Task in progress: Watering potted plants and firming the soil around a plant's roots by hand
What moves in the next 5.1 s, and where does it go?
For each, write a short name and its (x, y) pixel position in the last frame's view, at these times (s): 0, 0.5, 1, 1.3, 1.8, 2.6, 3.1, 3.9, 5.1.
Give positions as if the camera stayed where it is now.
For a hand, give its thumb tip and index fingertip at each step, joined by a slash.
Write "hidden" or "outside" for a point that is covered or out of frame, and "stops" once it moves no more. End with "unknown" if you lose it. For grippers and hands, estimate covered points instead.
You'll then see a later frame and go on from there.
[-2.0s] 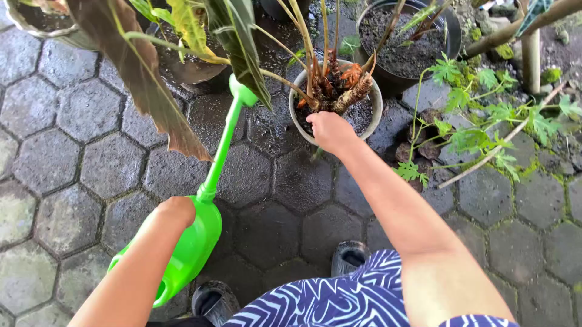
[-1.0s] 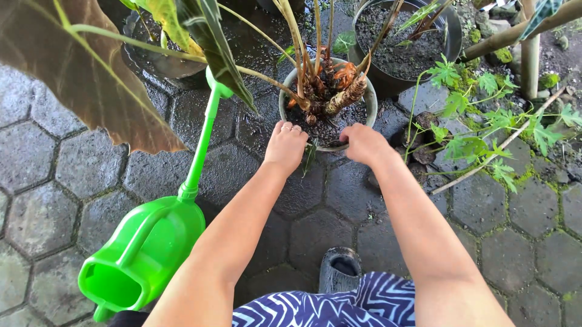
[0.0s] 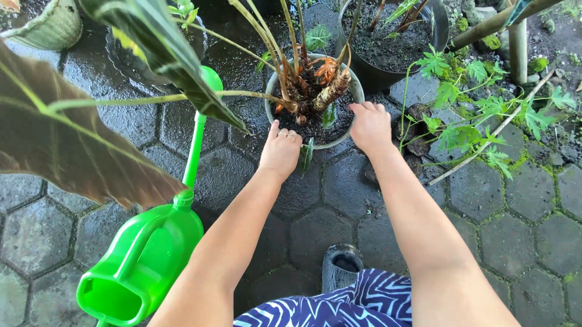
left hand: (298, 144)/(297, 139) (291, 153)/(296, 138) (284, 157)/(292, 139) (285, 159)/(293, 140) (282, 163)/(291, 142) (282, 162)/(291, 141) (281, 161)/(291, 139) (283, 158)/(290, 139) (292, 157)/(289, 139)
right hand: (358, 121)/(350, 108) (345, 125)/(344, 123) (305, 126)/(298, 130) (300, 134)/(286, 131) (287, 128)/(272, 107) (297, 139)/(294, 137) (301, 135)/(295, 136) (309, 147)/(306, 143) (346, 105)/(342, 96)

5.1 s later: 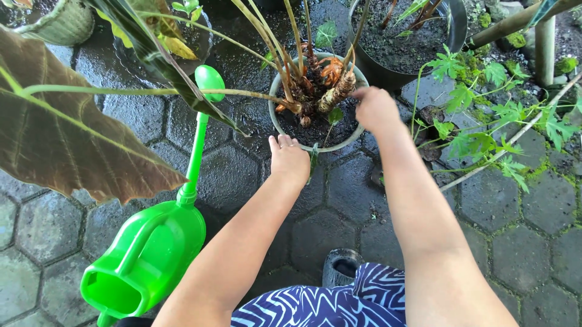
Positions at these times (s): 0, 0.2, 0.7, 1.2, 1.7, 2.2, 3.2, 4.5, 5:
right hand: (356, 107)/(352, 97) (355, 113)/(352, 102) (352, 104)/(359, 92) (338, 136)/(345, 131) (334, 127)/(338, 126) (326, 135)/(332, 133) (342, 133)/(350, 123) (338, 138)/(344, 134) (345, 129)/(350, 126)

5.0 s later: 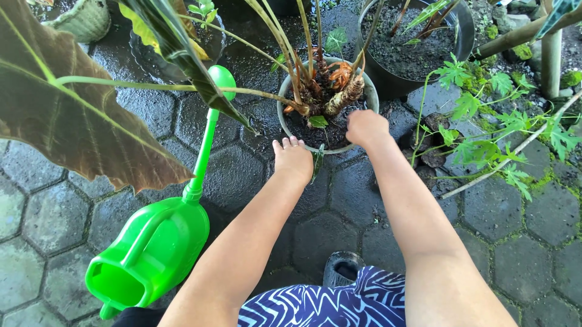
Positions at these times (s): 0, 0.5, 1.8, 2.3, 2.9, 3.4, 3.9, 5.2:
left hand: (298, 157)/(300, 141) (305, 156)/(300, 142) (297, 166)/(302, 143) (292, 167)/(290, 145) (298, 161)/(297, 136) (302, 132)/(289, 108) (295, 104)/(297, 100) (304, 139)/(292, 109)
right hand: (351, 131)/(355, 128) (342, 134)/(346, 128) (316, 125)/(309, 127) (297, 119)/(297, 117) (302, 125)/(302, 126) (302, 125)/(300, 129) (316, 118)/(310, 121) (319, 110)/(318, 114)

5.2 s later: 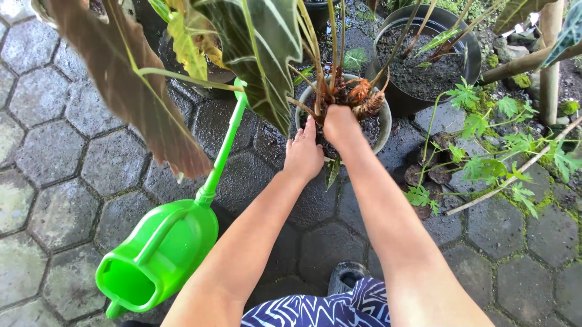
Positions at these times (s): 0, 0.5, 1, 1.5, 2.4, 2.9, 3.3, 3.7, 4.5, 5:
left hand: (319, 148)/(309, 119) (322, 147)/(310, 119) (325, 146)/(316, 115) (332, 153)/(326, 126) (358, 91)/(359, 87) (348, 101)/(349, 98) (348, 103)/(350, 98) (347, 101)/(350, 98) (328, 143)/(326, 136) (309, 170)/(311, 155)
right hand: (333, 122)/(331, 126) (331, 95)/(333, 81) (335, 111)/(338, 114) (365, 128)/(362, 134) (362, 84)/(365, 78) (364, 84)/(367, 81) (355, 100)/(354, 103) (363, 98)/(363, 102) (372, 138)/(376, 129) (343, 194)/(340, 186)

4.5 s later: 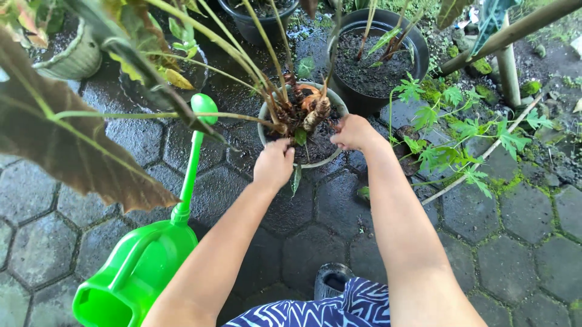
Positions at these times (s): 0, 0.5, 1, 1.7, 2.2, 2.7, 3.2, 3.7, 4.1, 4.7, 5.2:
green plastic watering can: (150, 260) (150, 260) (150, 260) (150, 260) (150, 260) (150, 260) (143, 268) (150, 261) (147, 264) (44, 312) outside
left hand: (291, 151)/(289, 144) (280, 178)/(280, 163) (241, 182)/(240, 168) (240, 172)/(228, 151) (267, 179)/(259, 159) (213, 183)/(211, 180) (168, 241)/(163, 233) (158, 302)/(127, 288) (131, 296)/(110, 290) outside outside
right hand: (335, 141)/(339, 132) (310, 198)/(308, 190) (257, 182)/(256, 176) (263, 142)/(261, 138) (288, 152)/(283, 150) (218, 142)/(228, 137) (189, 139)/(205, 125) (198, 135)/(212, 125) (198, 133)/(211, 127) (123, 136)/(133, 131) (86, 120)/(90, 122)

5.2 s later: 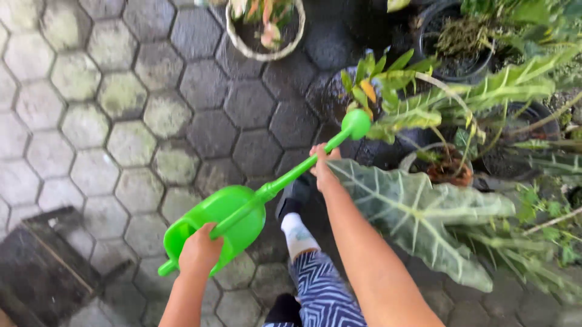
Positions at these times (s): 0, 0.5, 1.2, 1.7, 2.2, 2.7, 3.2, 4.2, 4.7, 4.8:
green plastic watering can: (233, 216) (223, 130) (232, 104) stops
small green plant with narrow leaves: (382, 82) (382, 82) (382, 82) (382, 82) (382, 82) (382, 82) (370, 68) (379, 68) stops
left hand: (219, 239)/(213, 225) (202, 158)/(195, 150) (213, 117)/(210, 108) (206, 105)/(200, 98) (322, 115)/(323, 114) (336, 119)/(344, 111) (354, 99)/(358, 94) (358, 98)/(356, 102) stops
right hand: (320, 144)/(322, 146) (301, 90)/(303, 92) (309, 76)/(313, 77) (303, 80)/(306, 74) (360, 124)/(361, 121) (368, 115)/(372, 113) (374, 100)/(374, 95) (363, 96)/(363, 95) (365, 100)/(364, 97) (365, 101)/(365, 99)

